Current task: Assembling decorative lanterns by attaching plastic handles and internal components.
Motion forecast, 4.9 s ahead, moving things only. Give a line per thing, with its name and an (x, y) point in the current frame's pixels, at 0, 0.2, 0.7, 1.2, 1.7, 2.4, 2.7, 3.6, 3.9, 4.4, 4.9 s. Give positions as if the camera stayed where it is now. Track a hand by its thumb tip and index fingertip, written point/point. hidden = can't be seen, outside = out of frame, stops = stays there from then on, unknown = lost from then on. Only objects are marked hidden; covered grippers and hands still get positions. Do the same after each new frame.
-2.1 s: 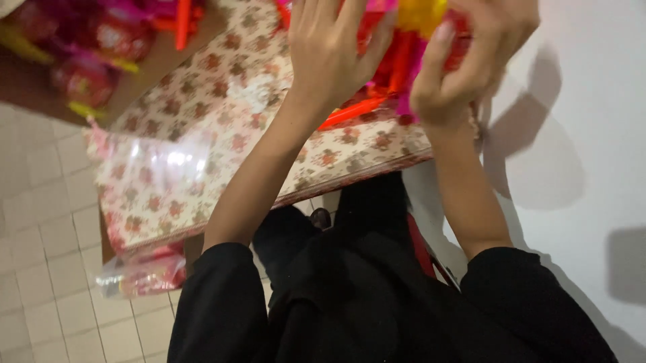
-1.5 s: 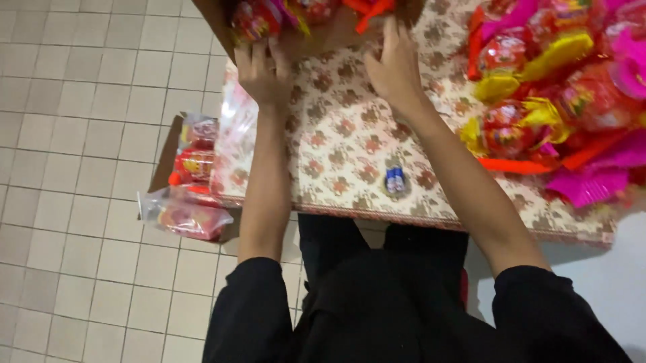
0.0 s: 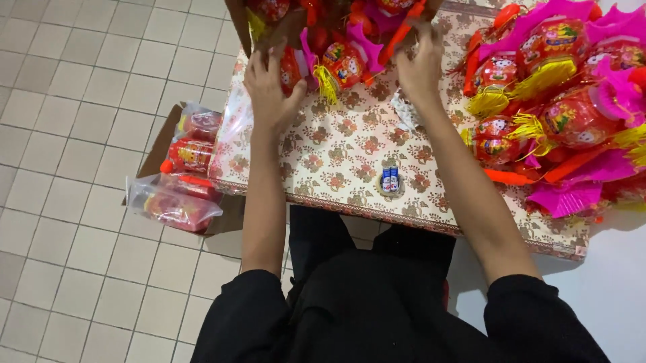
red lantern with pink top and yellow tassel: (394, 5) (394, 5) (396, 20) (408, 60) (424, 70) (297, 102) (300, 110) (302, 102) stops
orange plastic lantern handle: (403, 32) (404, 26) (446, 44) (454, 87) (484, 98) (405, 133) (394, 138) (399, 141) (399, 138) stops
red lantern with pink top and yellow tassel: (289, 69) (286, 65) (273, 62) stops
left hand: (304, 80)/(280, 42) (332, 80)/(310, 39) (340, 86)/(345, 54) (427, 95)/(397, 40) (426, 63)/(411, 34) (281, 126)/(325, 118) (295, 131)/(333, 117) (395, 136)/(392, 125) (402, 134)/(402, 118) (403, 133)/(402, 116) (396, 128)/(400, 115)
right hand: (396, 51)/(402, 25) (390, 56)/(390, 33) (453, 77)/(444, 70) (478, 111)/(467, 118) (522, 102)/(520, 94) (408, 134)/(413, 121) (400, 140)/(400, 130) (405, 141)/(412, 129) (411, 134)/(411, 126) (413, 129)/(415, 120) (413, 129)/(413, 118)

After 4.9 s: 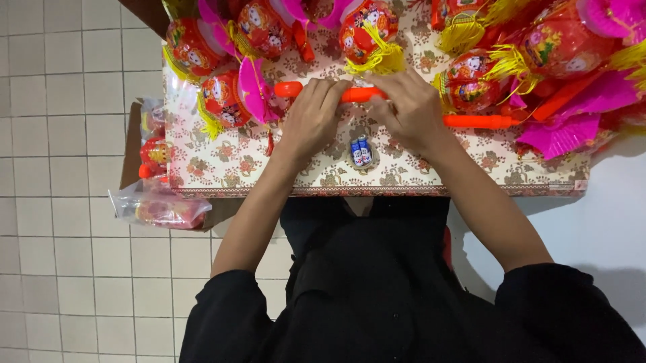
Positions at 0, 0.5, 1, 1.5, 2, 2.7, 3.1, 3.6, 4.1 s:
orange plastic lantern handle: (363, 95) (366, 98) (364, 100) (356, 99) (362, 101) (341, 99) (347, 95) (341, 106) (352, 101)
blue and white battery: (356, 152) (356, 152) (356, 152) (356, 152) (356, 152) (356, 143) (384, 98) (361, 109) hidden
blue and white battery: (364, 150) (364, 150) (364, 150) (364, 150) (364, 150) (364, 142) (379, 107) (360, 129) (371, 103)
left hand: (349, 99)/(350, 83) (350, 103)/(349, 86) (353, 104)/(351, 89) (346, 102)/(342, 97) (368, 112)/(366, 87) (343, 109)/(341, 94) (351, 102)/(351, 87) (351, 120)/(355, 96) (353, 110)/(355, 94)
right hand: (367, 97)/(368, 82) (368, 100)/(366, 77) (359, 107)/(363, 86) (365, 101)/(366, 94) (360, 113)/(370, 97) (348, 151)/(352, 138) (382, 109)/(393, 97) (370, 118)/(380, 104) (368, 107)/(366, 94)

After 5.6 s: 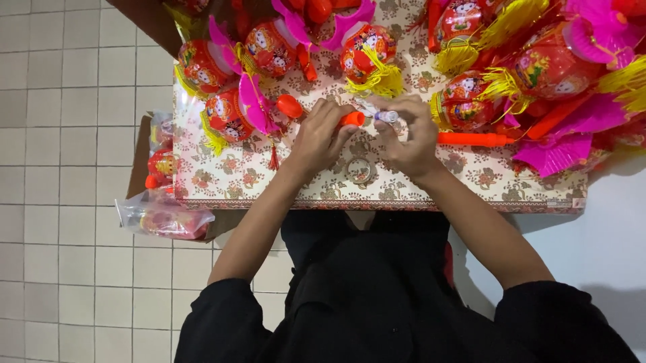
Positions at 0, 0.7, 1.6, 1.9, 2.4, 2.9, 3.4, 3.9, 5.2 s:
orange plastic lantern handle: (351, 119) (349, 124) (357, 112) (356, 120) (355, 122) (351, 126) (364, 125) (372, 122) (369, 116)
blue and white battery: (387, 117) (366, 121) hidden hidden hidden hidden hidden hidden hidden
left hand: (356, 127)/(356, 114) (358, 132)/(357, 117) (349, 120)/(349, 105) (357, 129)/(351, 117) (358, 132)/(348, 129) (353, 138)/(352, 113) (358, 130)/(360, 113) (354, 128)/(358, 103) (347, 126)/(340, 101)
right hand: (371, 121)/(379, 108) (367, 126)/(372, 116) (369, 119)/(367, 104) (360, 126)/(361, 114) (358, 125)/(362, 117) (358, 129)/(361, 122) (365, 133)/(370, 116) (371, 128)/(375, 109) (395, 100)/(395, 116)

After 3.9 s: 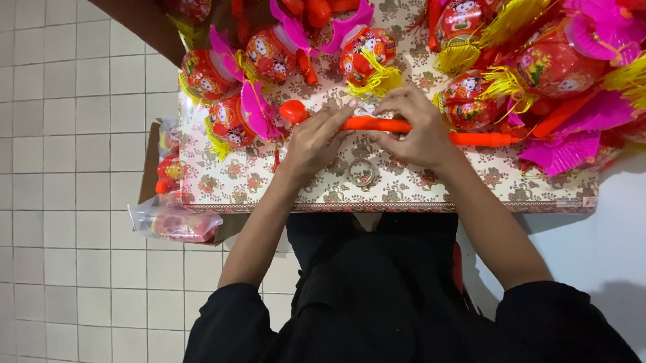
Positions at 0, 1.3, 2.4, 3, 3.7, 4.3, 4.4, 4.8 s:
left hand: (354, 130)/(356, 106) (347, 129)/(339, 105) (346, 127)/(337, 102) (336, 130)/(328, 104) (338, 129)/(326, 95) (348, 132)/(339, 103) stops
right hand: (370, 130)/(375, 111) (394, 102)/(395, 117) (391, 112)/(390, 98) (377, 121)/(379, 105) (378, 122)/(376, 120) (389, 110)/(391, 109) (387, 116)/(389, 99) (394, 102)/(391, 108)

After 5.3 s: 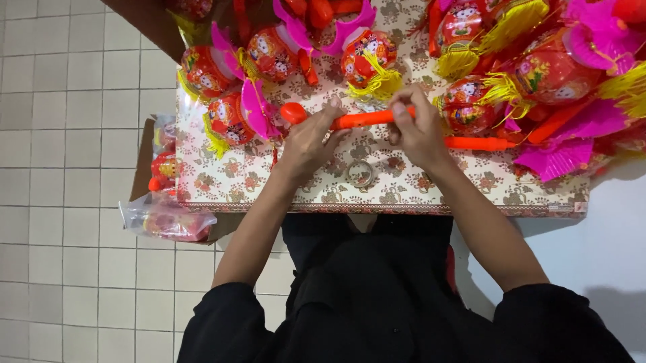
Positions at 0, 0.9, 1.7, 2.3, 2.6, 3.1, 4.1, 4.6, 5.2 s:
orange plastic lantern handle: (367, 119) (367, 123) (367, 118) (363, 120) (364, 121) (365, 120) (358, 120) (360, 124) (371, 134)
left hand: (348, 130)/(339, 102) (349, 133)/(344, 110) (344, 132)/(341, 110) (343, 133)/(332, 101) (344, 133)/(338, 106) (342, 130)/(335, 100) (339, 129)/(334, 100) (342, 132)/(345, 106) (348, 137)/(371, 124)
right hand: (394, 106)/(392, 105) (388, 106)/(398, 95) (381, 110)/(385, 106) (377, 117)/(382, 109) (387, 112)/(386, 108) (384, 111)/(387, 104) (369, 128)/(374, 113) (361, 135)/(369, 120) (368, 142)/(374, 139)

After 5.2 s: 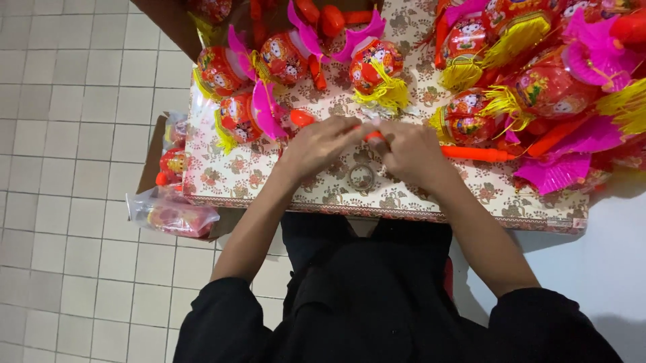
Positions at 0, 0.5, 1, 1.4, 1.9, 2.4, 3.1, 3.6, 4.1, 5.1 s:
red lantern with pink top and yellow tassel: (241, 117) (241, 117) (261, 122) (323, 132) (328, 138) (329, 136) (258, 135) (238, 123) stops
orange plastic lantern handle: (373, 136) (375, 138) (378, 120) (390, 118) (391, 139) (378, 136) (365, 138) (356, 144) stops
left hand: (351, 138)/(374, 126) (318, 121)/(324, 100) (286, 141)/(257, 96) (304, 142)/(301, 115) (315, 143)/(313, 115) (318, 141)/(317, 111) (273, 150)/(242, 114) (341, 151)/(333, 125) (355, 152)/(343, 141) (356, 150)/(345, 135)
right hand: (370, 143)/(377, 142) (389, 139)/(376, 138) (387, 128)/(375, 121) (395, 129)/(379, 123) (404, 147)/(382, 152) (379, 144)/(376, 151) (371, 140)/(367, 137) (363, 142)/(365, 145) (355, 153)/(361, 139) (361, 149)/(365, 137)

